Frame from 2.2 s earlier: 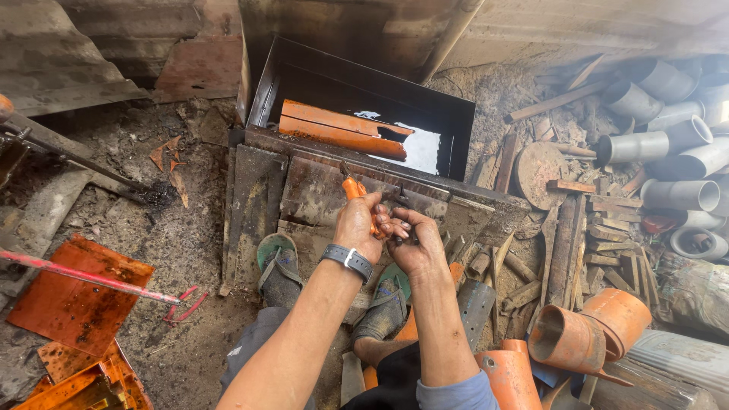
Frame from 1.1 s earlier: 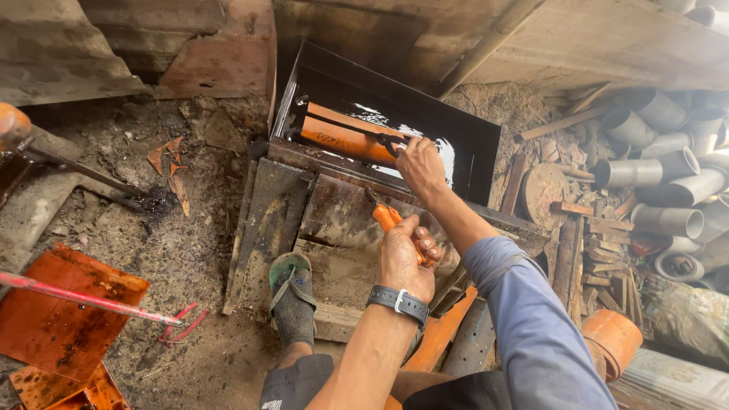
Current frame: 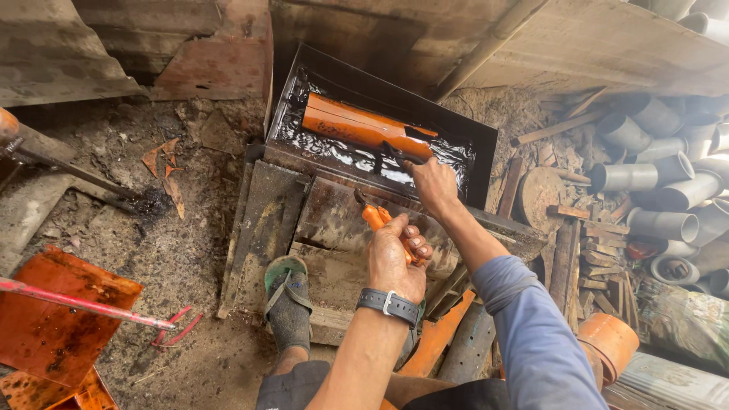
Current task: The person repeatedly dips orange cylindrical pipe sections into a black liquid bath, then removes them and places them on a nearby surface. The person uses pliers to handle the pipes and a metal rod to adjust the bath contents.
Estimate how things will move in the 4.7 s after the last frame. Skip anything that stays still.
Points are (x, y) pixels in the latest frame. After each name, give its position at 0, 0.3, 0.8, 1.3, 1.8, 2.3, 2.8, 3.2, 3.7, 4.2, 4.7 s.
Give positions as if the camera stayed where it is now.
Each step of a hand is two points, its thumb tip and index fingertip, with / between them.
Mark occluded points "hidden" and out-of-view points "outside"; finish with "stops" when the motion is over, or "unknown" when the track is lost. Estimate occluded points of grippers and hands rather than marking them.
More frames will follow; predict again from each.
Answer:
split orange pipe section: (367, 129) (367, 126) (365, 122) (360, 126) (356, 132) (350, 144) (350, 153) (349, 153) (353, 150) (353, 147) (348, 141)
black metal tongs: (400, 157) (402, 153) (401, 136) (400, 122) (404, 144) (382, 136) (387, 150) (389, 158) (388, 160) (390, 151) (393, 146)
right hand: (411, 171)/(414, 167) (427, 167)/(410, 157) (427, 156)/(414, 139) (417, 140)/(409, 134) (427, 165)/(409, 147) (406, 148)/(403, 148) (418, 174)/(399, 160) (421, 186)/(403, 165) (424, 192)/(404, 171) (414, 170)/(400, 158) (418, 170)/(397, 146)

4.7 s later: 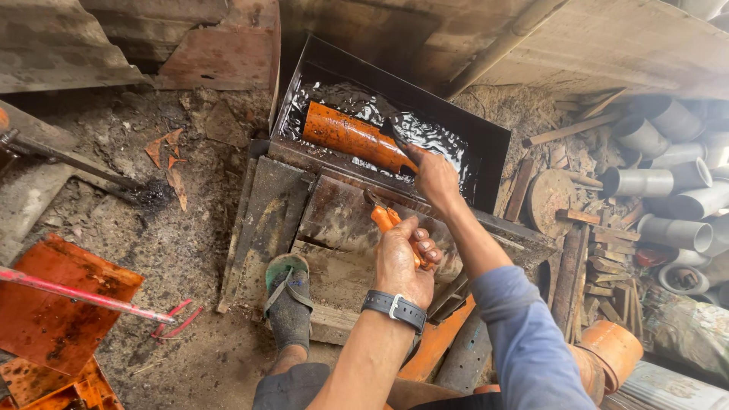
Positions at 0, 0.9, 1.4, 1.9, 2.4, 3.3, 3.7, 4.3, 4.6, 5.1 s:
split orange pipe section: (360, 139) (370, 131) (362, 132) (370, 136) (369, 146) (367, 133) (364, 142) (348, 146) (354, 151) (347, 146)
black metal tongs: (403, 145) (387, 140) (408, 133) (404, 158) (391, 174) (402, 158) (401, 151) (396, 161) (392, 169) (389, 155)
right hand: (428, 170)/(407, 145) (410, 156)/(394, 145) (420, 149)/(408, 134) (434, 184)/(414, 162) (417, 189)/(402, 179) (421, 153)/(422, 158) (421, 175)/(424, 175) (424, 184)/(426, 184) (422, 191)/(423, 192) (419, 175)/(410, 168)

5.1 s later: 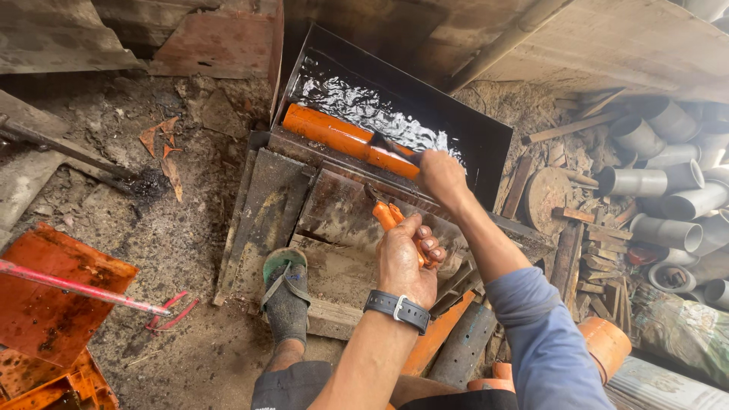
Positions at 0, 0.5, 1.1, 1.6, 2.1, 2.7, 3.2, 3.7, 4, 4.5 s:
split orange pipe section: (351, 140) (357, 150) (363, 144) (356, 140) (358, 140) (369, 140) (373, 144) (364, 138) (360, 135) (362, 142)
black metal tongs: (393, 150) (385, 148) (416, 151) (404, 162) (401, 146) (355, 141) (424, 139) (424, 162) (423, 155) (402, 134)
left hand: (415, 216)/(414, 222) (412, 217)/(411, 222) (410, 215)/(409, 220) (412, 216)/(410, 222) (407, 213)/(406, 220) (400, 210)/(399, 216) (399, 213)/(398, 218) (412, 217)/(410, 224) stops
right hand: (423, 172)/(414, 164) (410, 155)/(411, 156) (448, 165)/(448, 164) (430, 170)/(432, 170) (431, 161)/(435, 157) (379, 148)/(382, 147) (443, 150)/(440, 145) (451, 170)/(452, 169) (459, 165)/(459, 164) (422, 135)/(421, 138)

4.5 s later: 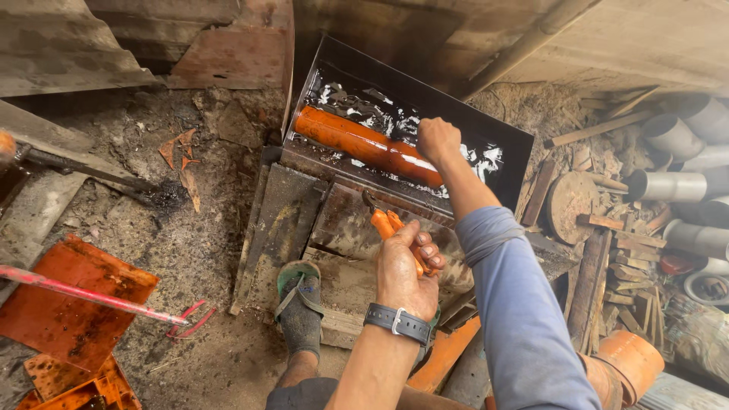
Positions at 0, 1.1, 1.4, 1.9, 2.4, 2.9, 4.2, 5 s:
split orange pipe section: (367, 145) (368, 149) (365, 150) (371, 143) (378, 150) (377, 149) (390, 150) (381, 146)
orange-handled pliers: (385, 223) (389, 227) (389, 225) (391, 226) (387, 228) (393, 227) (401, 207) (371, 185)
black metal tongs: (408, 136) (425, 142) (406, 149) (403, 172) (478, 181) (475, 198) (486, 200) (479, 202)
left hand: (412, 223)/(412, 231) (416, 227)/(414, 232) (415, 225)/(414, 232) (419, 226)/(419, 233) (413, 226)/(412, 232) (418, 227)/(418, 234) (416, 213)/(415, 205) (390, 197)/(389, 198)
right hand: (428, 136)/(427, 139) (446, 159)/(444, 157) (435, 166)/(437, 167) (436, 189)/(438, 192) (500, 201)/(500, 203) (493, 206)/(496, 215) (511, 223)/(496, 233) (508, 231)/(493, 238)

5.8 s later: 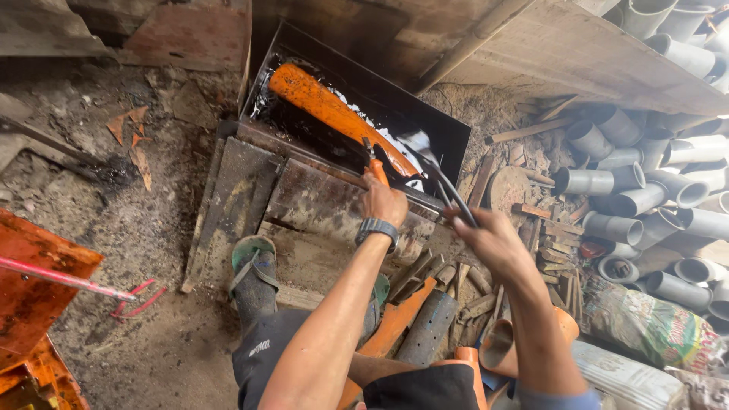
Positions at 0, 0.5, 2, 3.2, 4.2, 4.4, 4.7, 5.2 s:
split orange pipe section: (339, 117) (330, 97) (340, 127) (323, 134) (306, 130) (305, 128) (337, 90) (329, 124)
orange-handled pliers: (374, 167) (374, 135) (386, 164) (279, 147) (275, 146) (275, 148) (280, 153) (288, 152)
black metal tongs: (440, 180) (347, 142) (352, 185) (353, 142) (341, 133) (345, 131) (375, 118) (364, 133)
left hand: (390, 192)/(362, 173) (414, 190)/(389, 175) (413, 183)/(382, 173) (316, 165)/(299, 146) (300, 150)/(294, 152) (300, 152)/(295, 154) (305, 157)/(302, 160) (312, 158)/(310, 163)
right hand: (456, 225)/(449, 217) (382, 168)/(391, 123) (353, 247)/(350, 241) (362, 141)/(359, 155) (346, 133)/(344, 141) (351, 131)/(352, 142) (383, 132)/(385, 143) (366, 137)/(369, 148)

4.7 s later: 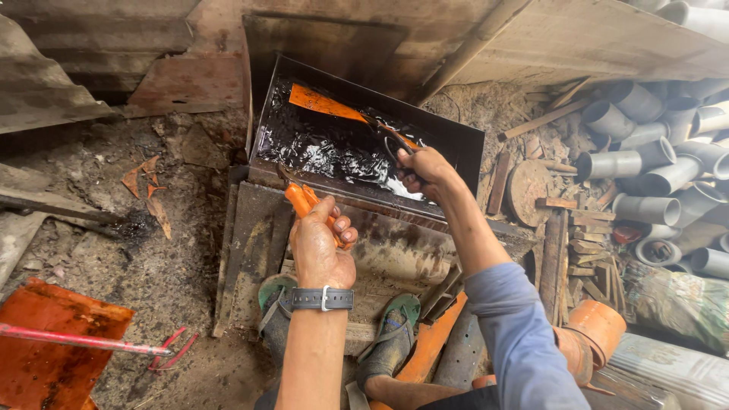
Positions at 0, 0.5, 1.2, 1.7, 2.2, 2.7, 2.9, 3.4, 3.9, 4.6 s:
split orange pipe section: (347, 115) (342, 148) (342, 150) (370, 121) (369, 150) (337, 146) (339, 145) (359, 118) (354, 140) (350, 150)
orange-handled pliers: (301, 197) (309, 196) (303, 197) (307, 200) (310, 200) (309, 200) (307, 199) (305, 200) (301, 204) (315, 202)
black metal tongs: (388, 139) (378, 153) (373, 148) (411, 153) (397, 168) (374, 159) (375, 158) (398, 144) (383, 153) (367, 149)
left hand: (327, 198)/(324, 201) (334, 198)/(333, 203) (331, 197)/(329, 202) (333, 201)/(333, 204) (336, 201)/(335, 205) (336, 200)/(334, 203) (334, 198)/(332, 205) (331, 198)/(330, 202) (326, 200)/(326, 203) (340, 201)/(340, 206)
right hand: (399, 152)/(401, 164) (381, 157)/(384, 168) (380, 153)/(382, 164) (423, 174)/(422, 188) (400, 181)/(402, 197) (382, 162)/(382, 177) (382, 162)/(381, 175) (409, 162)/(410, 176) (389, 166)/(392, 180) (373, 160)/(374, 173)

